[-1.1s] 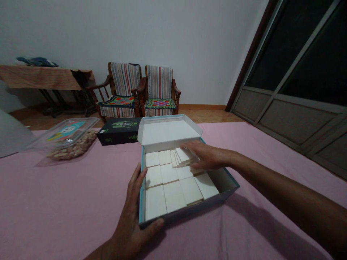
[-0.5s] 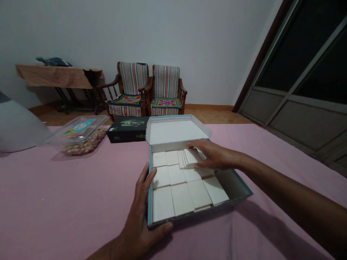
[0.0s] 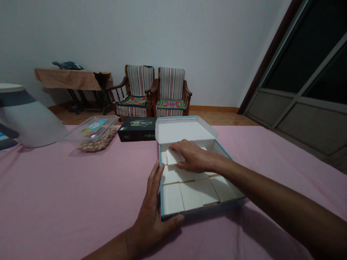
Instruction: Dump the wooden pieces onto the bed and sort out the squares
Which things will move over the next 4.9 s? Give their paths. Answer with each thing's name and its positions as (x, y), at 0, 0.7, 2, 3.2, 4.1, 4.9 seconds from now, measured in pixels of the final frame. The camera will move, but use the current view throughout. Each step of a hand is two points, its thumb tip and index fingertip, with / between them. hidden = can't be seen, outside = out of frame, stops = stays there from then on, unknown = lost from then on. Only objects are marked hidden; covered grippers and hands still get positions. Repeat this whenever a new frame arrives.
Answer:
small stack of pale wooden tiles: (176, 156) (194, 158) (195, 161) (198, 154) (207, 150) (205, 153)
right hand: (177, 165)/(170, 152) (196, 165)/(190, 151) (199, 173)/(190, 158) (199, 161)/(194, 152) (210, 158)/(204, 148) (216, 151)/(211, 153)

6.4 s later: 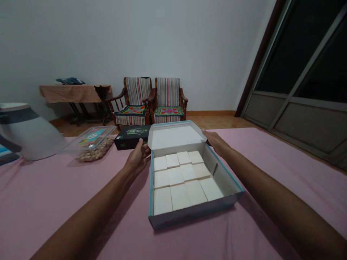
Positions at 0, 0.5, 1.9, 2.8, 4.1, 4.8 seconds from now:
light blue cardboard box with hinged lid: (187, 177) (186, 172) (194, 185) (188, 133) (184, 134) (184, 134)
left hand: (143, 140)/(155, 143) (136, 135)/(152, 137) (154, 191)/(164, 180) (164, 133)/(169, 132) unknown
right hand: (201, 129)/(198, 137) (218, 123)/(209, 133) (220, 165)/(209, 166) (207, 126)/(200, 129) (214, 139)/(218, 135) (242, 146)/(250, 146)

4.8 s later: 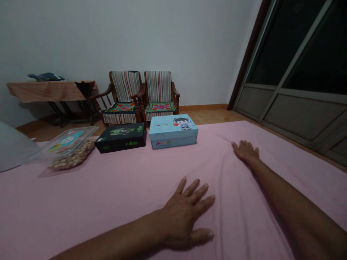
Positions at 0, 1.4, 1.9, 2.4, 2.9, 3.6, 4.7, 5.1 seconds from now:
left hand: (214, 238)/(216, 198) (138, 200)/(144, 184) (135, 204)/(142, 184) (135, 202)/(143, 183) stops
right hand: (234, 142)/(241, 141) (171, 169)/(172, 160) (171, 171)/(172, 161) (171, 170)/(172, 160) (171, 168)/(173, 159) (172, 168)/(173, 160) (194, 131)/(194, 129) (192, 131)/(189, 131)

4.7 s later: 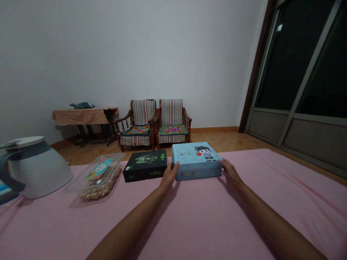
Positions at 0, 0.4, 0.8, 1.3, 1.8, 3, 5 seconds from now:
light blue cardboard box with hinged lid: (196, 160) (198, 162) (205, 190) (208, 190) (201, 183) (206, 194) (196, 158)
pile of pale wooden tiles: hidden hidden hidden hidden (196, 188) (200, 194) (191, 174)
right hand: (220, 160)/(217, 158) (219, 161)/(214, 160) (238, 189)/(228, 183) (241, 179)/(234, 171) (218, 151)/(217, 147) (224, 170)/(227, 176) (223, 154)/(220, 155)

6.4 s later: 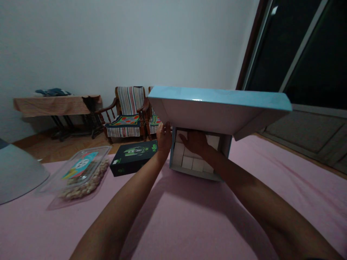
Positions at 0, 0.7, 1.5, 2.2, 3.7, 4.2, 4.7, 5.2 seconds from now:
light blue cardboard box with hinged lid: (203, 136) (204, 151) (204, 152) (204, 155) (202, 156) (201, 151) (199, 150) (176, 131)
pile of pale wooden tiles: (195, 154) (199, 163) (202, 192) (195, 201) (187, 207) (186, 206) (193, 205) (189, 203)
left hand: (169, 122)/(170, 128) (164, 141)/(165, 145) (162, 144)/(162, 146) (158, 149)/(159, 150) (157, 151)/(157, 153) (155, 149)/(156, 151) (156, 148)/(155, 151) (134, 144)/(135, 147)
right hand: (180, 136)/(188, 137) (183, 157)/(180, 145) (163, 192)/(167, 178) (173, 164)/(175, 149) unknown

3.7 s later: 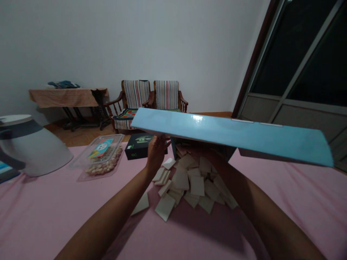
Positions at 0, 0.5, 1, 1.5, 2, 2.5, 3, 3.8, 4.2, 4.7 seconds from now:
light blue cardboard box with hinged lid: (206, 139) (205, 135) (203, 136) (184, 118) (182, 115) (194, 101) (234, 140) (245, 149) stops
pile of pale wooden tiles: (191, 182) (189, 183) (195, 183) (192, 180) (192, 184) (192, 184) (192, 184) (192, 184) (192, 183) (185, 187)
left hand: (167, 136)/(167, 138) (166, 134)/(166, 136) (167, 133)/(165, 136) (148, 128)/(148, 132) (146, 123)/(145, 129) (161, 99)/(163, 104) (180, 119)/(180, 121) (158, 163)/(159, 164) (166, 163)/(168, 158) (179, 173)/(180, 161)

